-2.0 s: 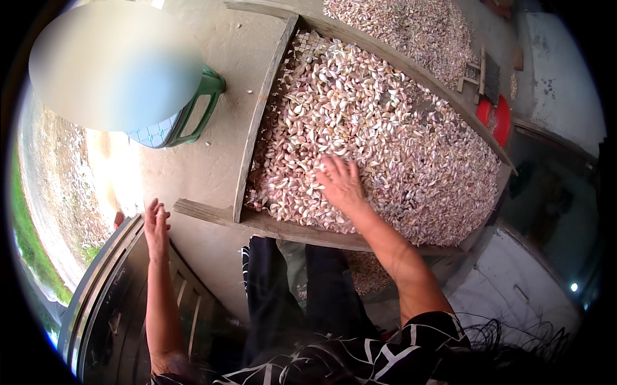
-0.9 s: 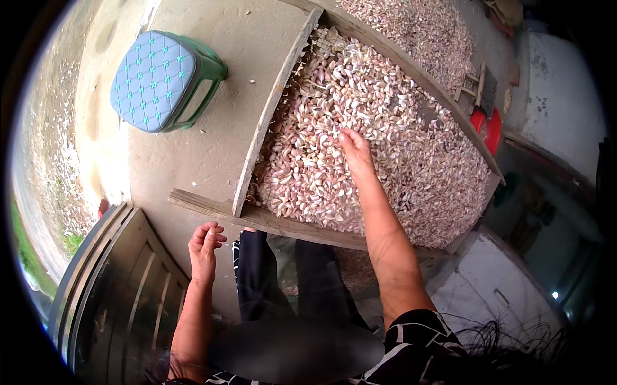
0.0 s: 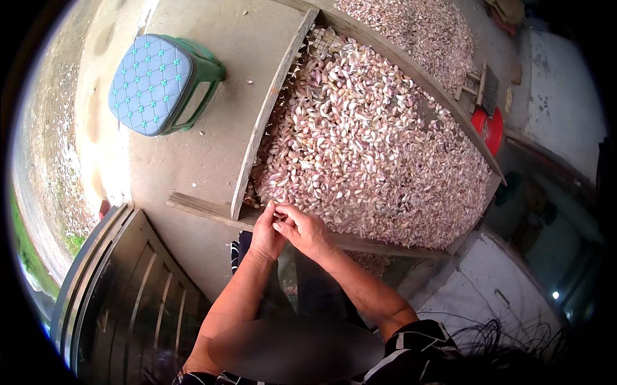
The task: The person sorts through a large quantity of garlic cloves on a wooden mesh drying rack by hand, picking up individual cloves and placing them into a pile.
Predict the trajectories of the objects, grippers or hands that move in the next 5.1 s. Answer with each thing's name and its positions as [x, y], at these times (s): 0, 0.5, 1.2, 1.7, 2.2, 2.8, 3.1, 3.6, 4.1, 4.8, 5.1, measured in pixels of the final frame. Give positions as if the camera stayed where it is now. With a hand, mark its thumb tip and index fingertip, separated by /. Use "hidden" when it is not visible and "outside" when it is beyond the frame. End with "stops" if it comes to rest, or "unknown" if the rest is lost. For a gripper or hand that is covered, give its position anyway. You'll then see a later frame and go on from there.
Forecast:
handful of garlic stems and scraps: [277, 216] [270, 213] [269, 214] [254, 234] [257, 233] [263, 236] [268, 237] [261, 239] [259, 241] [259, 236] [266, 233]
left hand: [270, 202]/[284, 203] [265, 200]/[273, 209] [267, 202]/[274, 214] [254, 215]/[252, 236] [260, 214]/[257, 238] [265, 215]/[264, 239] [267, 218]/[266, 241] [260, 220]/[260, 240] [259, 226]/[261, 242] [260, 222]/[263, 237] [267, 218]/[270, 234]
right hand: [280, 217]/[282, 207] [319, 159]/[321, 157] [298, 175]/[303, 165] [328, 160]/[329, 154] [342, 190]/[342, 183] [335, 157]/[339, 155] [350, 160]/[358, 147] [282, 166]/[279, 150] [366, 95]/[382, 83] [348, 77]/[365, 62] [294, 150]/[303, 128]

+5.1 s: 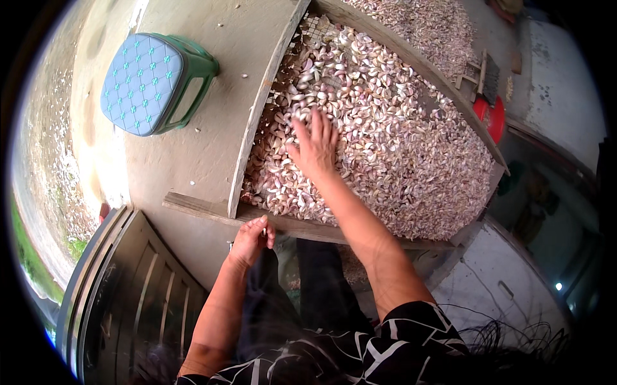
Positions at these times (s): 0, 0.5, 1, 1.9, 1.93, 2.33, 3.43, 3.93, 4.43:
handful of garlic stems and scraps: [264, 231] [275, 231] [289, 236] [285, 245] [285, 245] [273, 246] [279, 248] stops
left hand: [264, 216]/[269, 232] [276, 216]/[279, 232] [289, 222]/[291, 238] [288, 228]/[287, 245] [288, 228]/[287, 245] [278, 228]/[278, 245] [284, 230]/[282, 248] [283, 231]/[283, 249] [283, 235]/[283, 252]
right hand: [290, 144]/[299, 121] [335, 169]/[333, 167] [364, 132]/[367, 124] [354, 146]/[361, 142] [346, 148]/[356, 141] [360, 170]/[355, 164] [393, 135]/[392, 131] [380, 172]/[380, 163] [355, 132]/[378, 119]

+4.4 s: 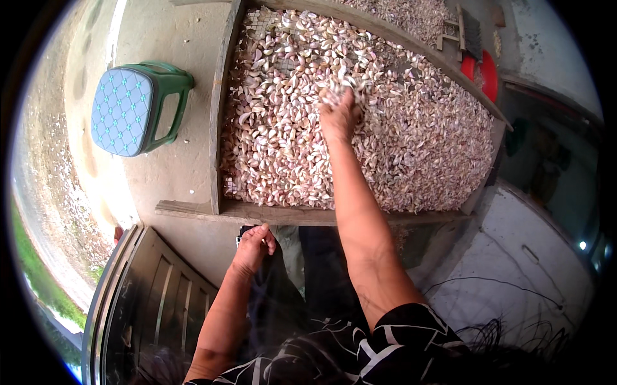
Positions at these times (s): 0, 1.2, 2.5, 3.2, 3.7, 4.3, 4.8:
handful of garlic stems and scraps: [264, 241] [288, 213] [278, 213] [285, 207] [278, 205] [273, 211] [269, 208]
left hand: [265, 225]/[269, 242] [285, 200]/[291, 213] [273, 201]/[280, 213] [283, 192]/[289, 203] [274, 192]/[279, 202] [266, 198]/[275, 210] [265, 193]/[271, 203]
right hand: [323, 110]/[345, 92] [345, 170]/[345, 173] [370, 102]/[378, 89] [347, 77]/[363, 64] [311, 142]/[312, 137] [346, 97]/[350, 102] [331, 99]/[331, 108]

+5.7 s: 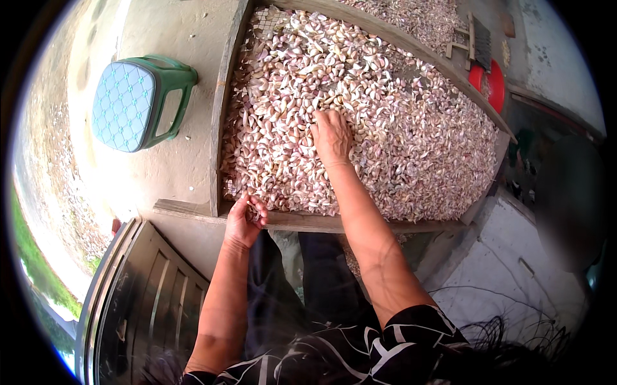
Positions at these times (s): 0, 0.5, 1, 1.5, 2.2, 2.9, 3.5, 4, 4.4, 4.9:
handful of garlic stems and scraps: [254, 212] [257, 205] [247, 204] [259, 214] [287, 219] [295, 222] [290, 226] [274, 229] stops
left hand: [244, 193]/[253, 202] [250, 188]/[259, 195] [239, 186]/[248, 194] [256, 196]/[263, 207] [285, 200]/[291, 213] [296, 201]/[301, 215] [289, 208]/[293, 220] [270, 213]/[275, 224] [278, 212]/[283, 225] [273, 213]/[278, 225]
right hand: [317, 124]/[318, 115] [316, 148]/[320, 147] [302, 93]/[308, 85] [287, 178]/[286, 175] [347, 183]/[346, 180] [390, 176]/[387, 174] [285, 146]/[296, 126] [381, 174]/[392, 165] [341, 145]/[352, 130] [307, 184]/[301, 175]

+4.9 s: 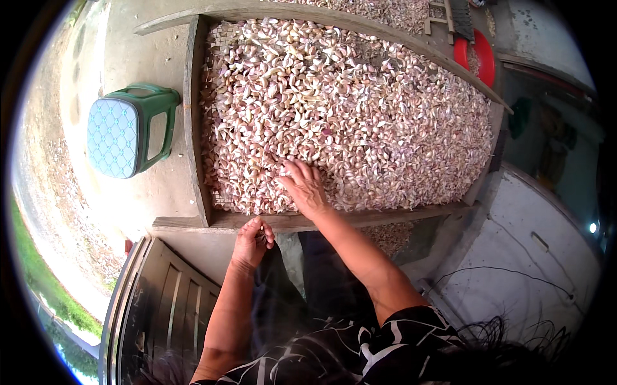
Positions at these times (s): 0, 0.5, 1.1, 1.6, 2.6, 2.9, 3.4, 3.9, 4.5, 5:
handful of garlic stems and scraps: [261, 236] [257, 238] [259, 238] [254, 241] [265, 235] [269, 220] [283, 200] [200, 196] [145, 238] hidden
white garlic clove: hidden hidden hidden hidden [281, 208] [272, 201] [298, 186] [287, 191] hidden hidden
left hand: [257, 218]/[263, 229] [252, 221]/[259, 232] [254, 221]/[262, 232] [250, 224]/[257, 235] [260, 219]/[268, 226] [262, 204]/[274, 199] [286, 187]/[298, 193] [193, 183]/[200, 191] [147, 233]/[153, 239] [113, 259]/[98, 252]
right hand: [289, 185]/[282, 177] [358, 160]/[364, 148] [350, 183]/[356, 181] [311, 186]/[319, 182] [284, 216]/[281, 211] [273, 211]/[273, 205] [289, 203]/[296, 191] [287, 200]/[289, 181] [255, 202]/[255, 189] [262, 177]/[257, 173]

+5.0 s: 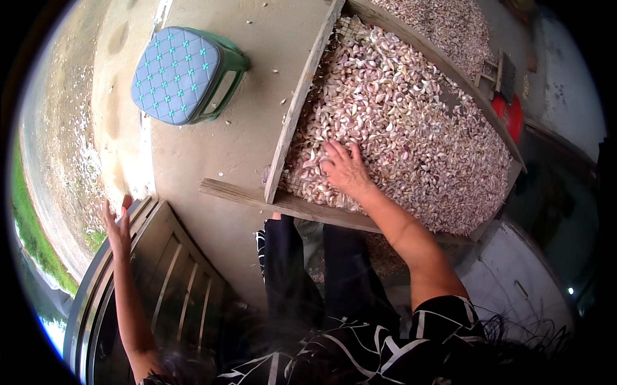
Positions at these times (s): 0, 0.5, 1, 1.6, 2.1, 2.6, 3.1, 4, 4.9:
left hand: [124, 213]/[106, 199] [240, 255]/[238, 245] [292, 206]/[301, 207] [129, 225]/[133, 221] [249, 236]/[253, 236] [268, 235]/[272, 235] [255, 242]/[261, 242] [242, 251]/[248, 252] [290, 232]/[293, 232]
right hand: [332, 169]/[328, 164] [321, 187]/[323, 180] [316, 211]/[322, 208] [328, 199]/[327, 199] [372, 135]/[394, 122] [380, 180]/[380, 175] [340, 181]/[342, 180] [371, 127]/[374, 118] [370, 147]/[374, 138]

